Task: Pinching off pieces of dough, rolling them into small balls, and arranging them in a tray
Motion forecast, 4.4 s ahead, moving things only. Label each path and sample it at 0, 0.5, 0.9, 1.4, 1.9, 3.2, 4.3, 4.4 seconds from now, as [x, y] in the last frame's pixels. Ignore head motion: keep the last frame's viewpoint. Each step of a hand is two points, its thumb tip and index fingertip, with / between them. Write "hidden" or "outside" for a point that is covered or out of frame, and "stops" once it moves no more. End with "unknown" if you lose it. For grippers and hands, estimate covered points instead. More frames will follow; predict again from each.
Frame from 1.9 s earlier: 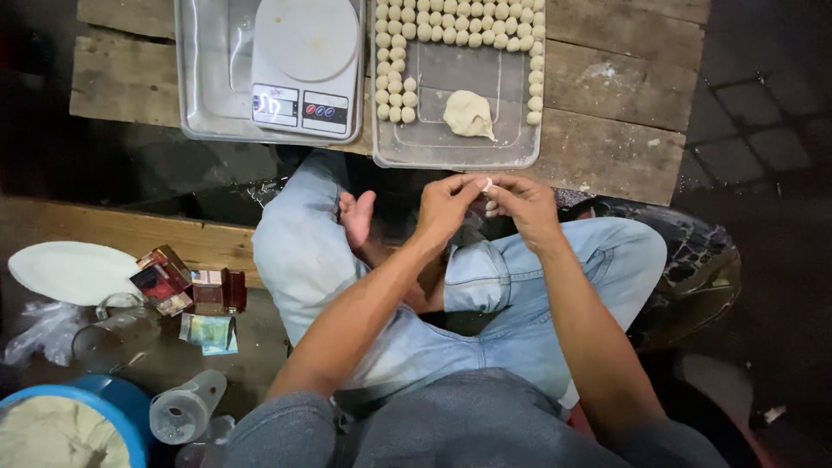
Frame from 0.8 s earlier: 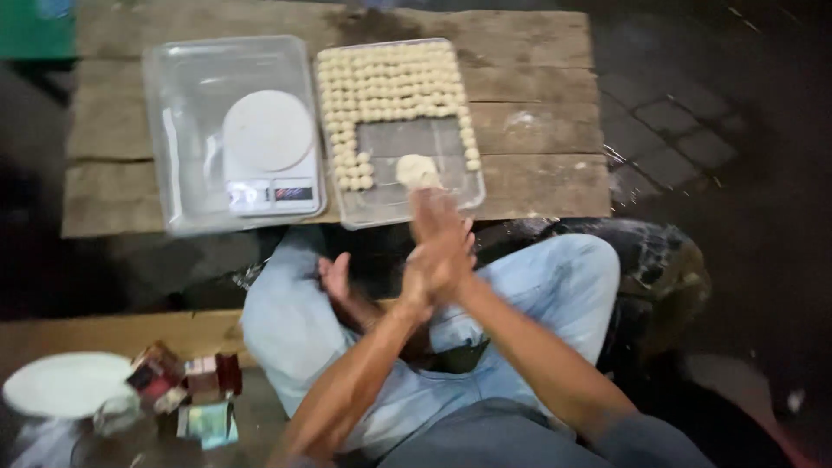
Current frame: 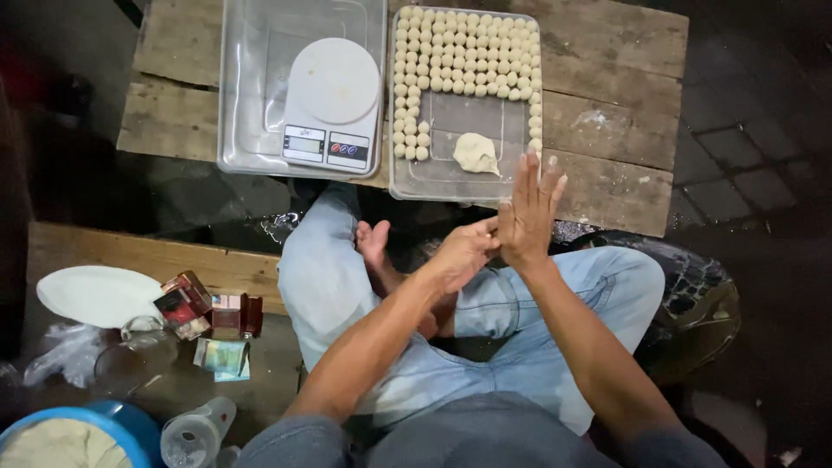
small dough ball: hidden hidden hidden hidden hidden [338, 87] [459, 183] [459, 185]
left hand: [502, 233]/[505, 210] [423, 110]/[428, 92] [417, 113]/[421, 109] [436, 171]/[447, 140] [481, 195]/[490, 150] [337, 94]/[329, 90] [455, 190]/[446, 183] [459, 189]/[450, 183]
right hand: [500, 199]/[523, 158] [538, 195]/[543, 174] [533, 198]/[532, 190] [505, 188]/[519, 169] [488, 177]/[494, 153] [483, 165]/[475, 163] [458, 194]/[465, 178] [460, 193]/[465, 180]

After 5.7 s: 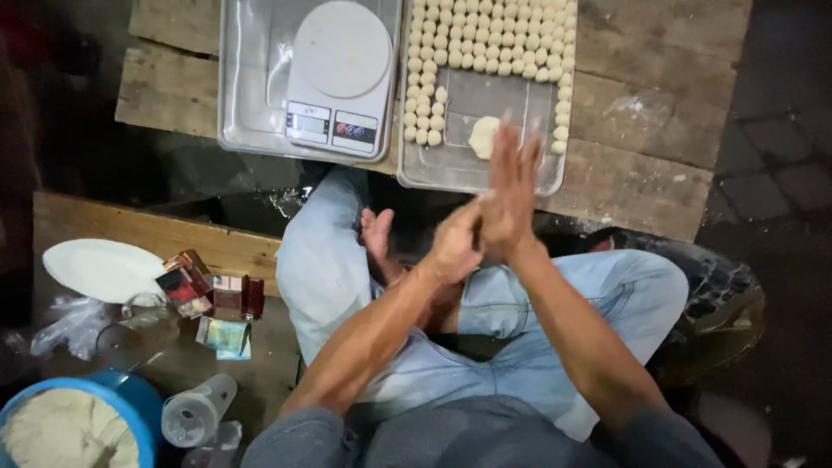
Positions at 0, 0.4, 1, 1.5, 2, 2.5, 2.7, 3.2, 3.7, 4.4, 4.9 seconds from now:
large lump of dough: [487, 137] [487, 137] [487, 137] [487, 137] [487, 137] [490, 137] [495, 141] [509, 127] stops
small dough ball: hidden hidden [451, 145] [451, 122] [452, 99] [452, 75] stops
small dough ball: hidden hidden hidden hidden hidden hidden [496, 172] [491, 161] [346, 63] [469, 175] hidden
left hand: [488, 236]/[504, 193] [486, 174]/[508, 168] [465, 149]/[461, 140] [440, 83]/[435, 80] [451, 105]/[451, 68] [498, 181]/[501, 140] [503, 178]/[501, 137] [508, 167]/[500, 146] [353, 63]/[352, 58] [471, 167]/[479, 149] [467, 193]/[485, 200]
right hand: [473, 198]/[490, 133] [490, 203]/[495, 159] [494, 273]/[506, 243] [487, 273]/[490, 254] [495, 236]/[499, 222] [499, 159]/[504, 146] [503, 170]/[508, 157] [524, 156]/[520, 130] [523, 154]/[518, 143] [471, 183]/[483, 167] [468, 218]/[481, 144]

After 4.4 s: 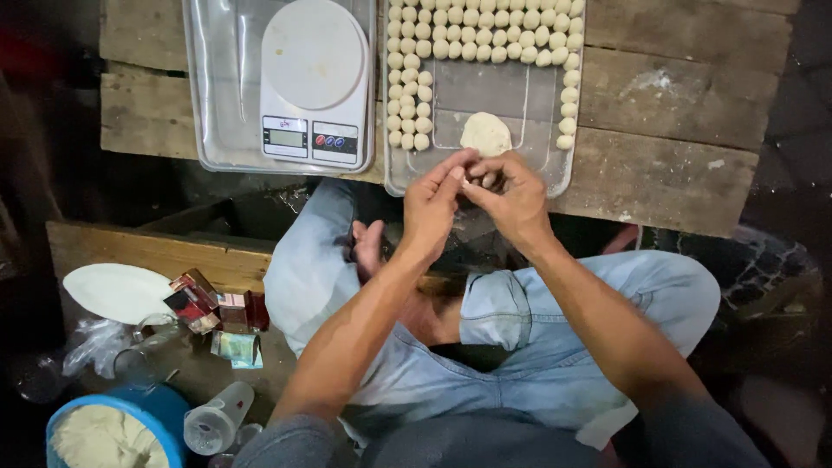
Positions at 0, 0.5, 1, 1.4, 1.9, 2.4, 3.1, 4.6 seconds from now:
large lump of dough: [486, 134] [486, 134] [486, 134] [486, 134] [486, 134] [486, 134] [485, 157] [517, 129]
small dough ball: [467, 174] hidden hidden hidden [462, 32] [453, 52] stops
left hand: [460, 173]/[469, 153] [457, 201]/[481, 204] [457, 222]/[470, 207] [476, 214]/[478, 215] [463, 46]/[465, 24] [500, 205]/[479, 155] [479, 203]/[475, 168] [473, 203]/[473, 163]
right hand: [462, 191]/[474, 173] [450, 237]/[459, 159] [404, 260]/[398, 200] [497, 201]/[539, 158] [525, 240]/[548, 206] [511, 173]/[505, 142] [477, 171]/[478, 137] [490, 134]/[523, 103]

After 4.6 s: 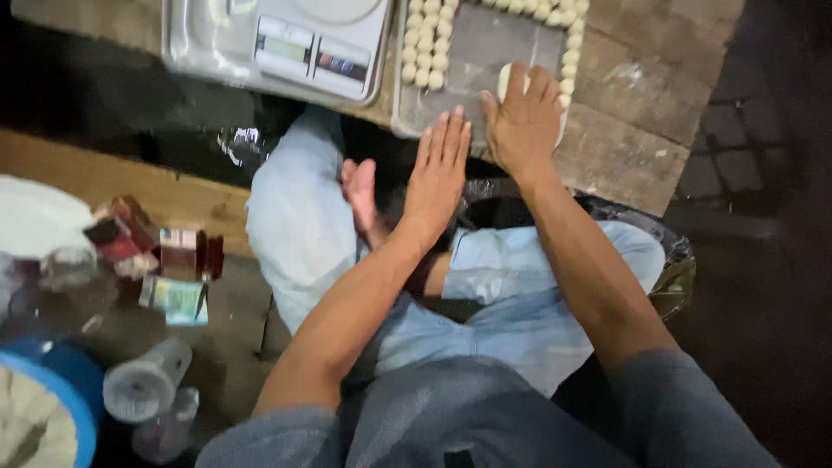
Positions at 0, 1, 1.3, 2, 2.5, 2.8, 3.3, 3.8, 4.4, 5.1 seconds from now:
large lump of dough: [519, 86] [499, 108] [461, 205] [455, 224] [454, 227] [457, 239] [458, 213] [466, 225] [474, 129] [475, 131]
left hand: [456, 163]/[462, 122] [477, 165]/[462, 122] [471, 223]/[472, 209] [457, 237]/[466, 228] [484, 239]/[471, 224] [484, 238]/[468, 239] [509, 240]/[477, 212] [497, 246]/[479, 216] [494, 158]/[482, 99] [472, 148]/[491, 120]
right hand: [483, 94]/[518, 67] [515, 109]/[518, 91] [489, 220]/[485, 191] [490, 255]/[494, 221] [467, 254]/[476, 229] [476, 263]/[482, 234] [475, 241]/[479, 219] [484, 248]/[492, 221] [512, 235]/[518, 210] [488, 144]/[492, 135]

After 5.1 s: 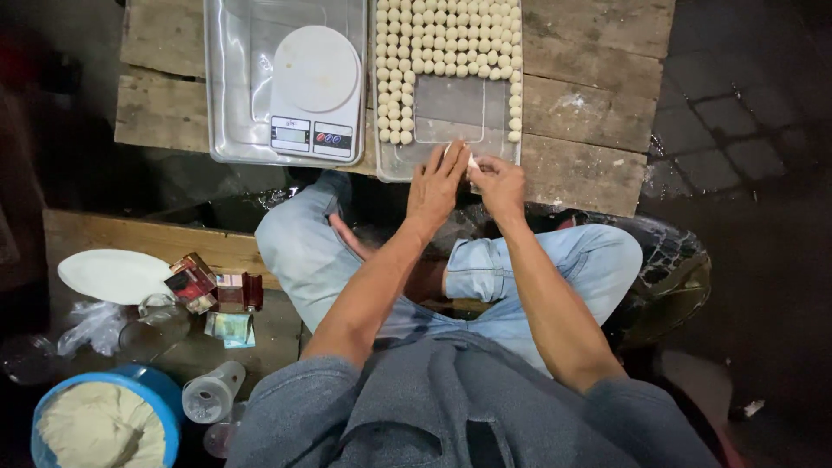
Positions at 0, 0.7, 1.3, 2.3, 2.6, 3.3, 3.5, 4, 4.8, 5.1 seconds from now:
small dough ball: [474, 164] [476, 192] [322, 66] [457, 241] [459, 241] [449, 245] [457, 239] stops
left hand: [457, 175]/[468, 149] [479, 208]/[477, 192] [322, 69]/[318, 69] [455, 232]/[452, 234] [461, 241]/[455, 241] [448, 231]/[447, 240] [460, 233]/[454, 228] [450, 235]/[452, 237] [455, 227]/[451, 228] [457, 222]/[451, 233]
right hand: [471, 170]/[475, 162] [496, 200]/[485, 191] [489, 232]/[483, 224] [454, 250]/[460, 223] [455, 252]/[463, 242] [452, 250]/[457, 230] [454, 246]/[457, 233] [458, 249]/[462, 234] [458, 247]/[461, 237] [457, 245]/[461, 226]

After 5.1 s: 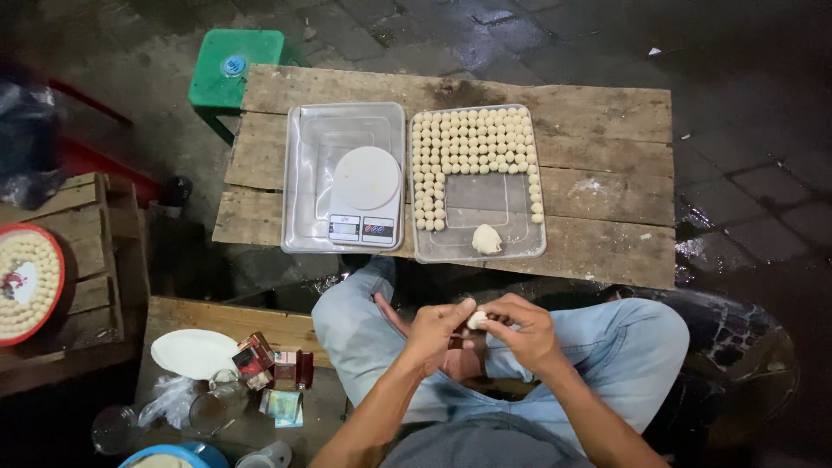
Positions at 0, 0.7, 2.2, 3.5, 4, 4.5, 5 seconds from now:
left hand: [480, 305]/[477, 316] [469, 305]/[476, 313] [487, 321]/[485, 297] [498, 335]/[512, 318] [471, 307]/[486, 301] [456, 289]/[480, 280] [486, 316]/[486, 304]
right hand: [480, 326]/[482, 308] [493, 318]/[490, 309] [487, 319]/[489, 306] [497, 307]/[491, 272] [471, 317]/[467, 254] [429, 362]/[422, 295] [518, 270]/[541, 233]

